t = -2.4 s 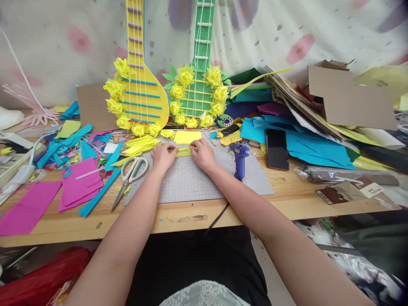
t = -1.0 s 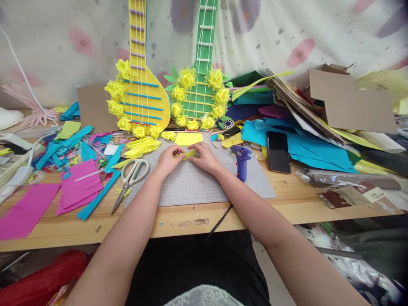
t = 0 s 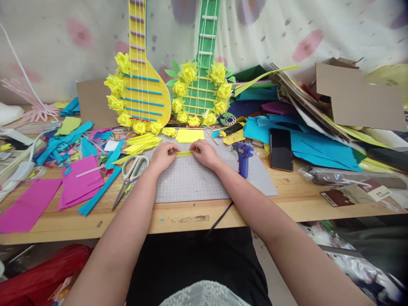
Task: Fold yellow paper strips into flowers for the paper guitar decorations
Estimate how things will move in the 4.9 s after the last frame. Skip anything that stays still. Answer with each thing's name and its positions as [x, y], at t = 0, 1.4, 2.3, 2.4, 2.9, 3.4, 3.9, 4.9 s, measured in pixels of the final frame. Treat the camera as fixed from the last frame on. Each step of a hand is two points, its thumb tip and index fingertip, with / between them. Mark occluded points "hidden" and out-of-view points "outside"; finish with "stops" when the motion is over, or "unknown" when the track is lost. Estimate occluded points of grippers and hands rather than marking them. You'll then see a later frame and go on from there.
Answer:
folded yellow paper strip: [184, 154] [185, 153] [189, 146] [189, 146] [187, 145] [186, 145] stops
left hand: [175, 154]/[180, 152] [182, 154]/[181, 154] [190, 142]/[186, 144] [189, 142]/[186, 144] [191, 143]/[185, 142] [186, 142]/[181, 141] [189, 143]/[184, 141] [173, 137]/[167, 137]
right hand: [195, 152]/[191, 152] [189, 155]/[188, 151] [189, 145]/[194, 148] [189, 145]/[194, 149] [188, 147]/[194, 149] [192, 146]/[196, 145] [187, 146]/[191, 149] [191, 148]/[193, 151]

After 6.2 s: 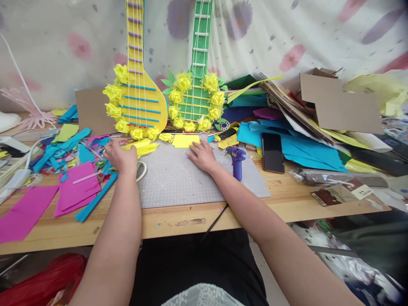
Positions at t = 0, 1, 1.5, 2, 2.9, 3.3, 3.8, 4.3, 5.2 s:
yellow paper sheet: [186, 141] [185, 139] [183, 151] [183, 155] [184, 154] [185, 154] [185, 153] [185, 154] [186, 151]
left hand: [132, 147]/[126, 141] [156, 147]/[158, 141] [173, 160]/[171, 140] [176, 159]/[177, 159] [175, 154]/[171, 146] [175, 154]/[173, 149] [182, 154]/[178, 153] [173, 156]/[177, 153] [180, 156]/[181, 152]
right hand: [187, 154]/[189, 147] [194, 149]/[191, 141] [198, 151]/[191, 146] [192, 156]/[189, 153] [194, 152]/[196, 147] [194, 152]/[194, 149] [187, 153]/[193, 151] [199, 156]/[193, 153] [194, 156]/[189, 146]

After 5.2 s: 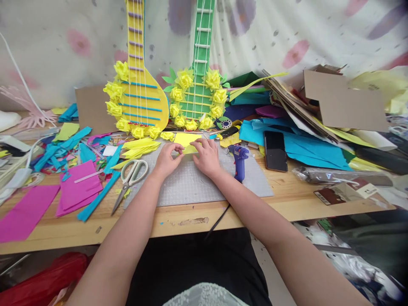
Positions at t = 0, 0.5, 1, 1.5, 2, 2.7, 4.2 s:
left hand: [182, 155]/[183, 150] [177, 144]/[177, 143] [181, 153]/[176, 143] [179, 158]/[181, 157] [179, 159]/[180, 158] [184, 158]/[183, 157] [178, 157]/[182, 156]
right hand: [196, 154]/[190, 145] [197, 151]/[191, 151] [192, 153]/[186, 152] [188, 157]/[188, 157] [188, 156]/[189, 156] [193, 154]/[190, 152] [195, 159]/[189, 158]

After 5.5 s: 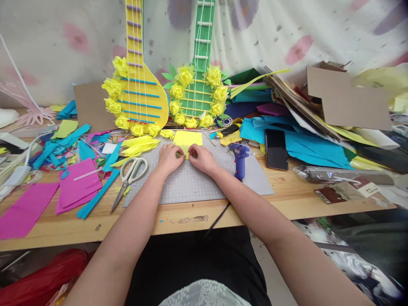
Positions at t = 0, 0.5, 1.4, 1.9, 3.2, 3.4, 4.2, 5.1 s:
left hand: [184, 156]/[183, 156] [184, 156]/[182, 156] [178, 156]/[184, 155] [169, 151]/[176, 144] [190, 161]/[187, 156] [189, 158]/[188, 155] stops
right hand: [190, 157]/[189, 153] [190, 157]/[187, 156] [189, 159]/[185, 155] [197, 149]/[195, 146] [201, 154]/[193, 149] [200, 155]/[192, 150] [196, 155]/[192, 154] [194, 156]/[192, 155]

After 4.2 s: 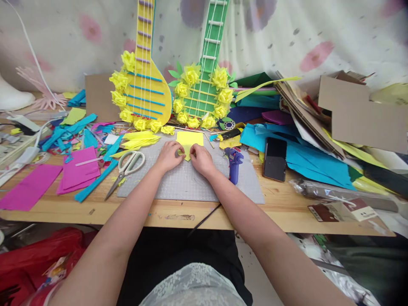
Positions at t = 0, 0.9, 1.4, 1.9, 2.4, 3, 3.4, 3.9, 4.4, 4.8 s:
yellow paper sheet: [187, 153] [187, 153] [187, 153] [186, 153] [187, 152] [188, 152] [187, 151] [188, 151] [184, 142] [183, 143]
left hand: [184, 156]/[183, 154] [183, 156]/[184, 155] [185, 159]/[184, 156] [187, 160]/[184, 155] [188, 160]/[184, 155] [188, 161]/[184, 155] [179, 143]/[177, 140] [187, 146]/[192, 134] [179, 136]/[182, 128] [179, 147]/[175, 141]
right hand: [193, 155]/[189, 154] [191, 156]/[189, 155] [191, 156]/[189, 155] [191, 157]/[189, 155] [194, 153]/[193, 150] [198, 151]/[194, 148] [200, 151]/[196, 147] [201, 149]/[198, 145] [206, 145]/[203, 140] [189, 152]/[185, 148]

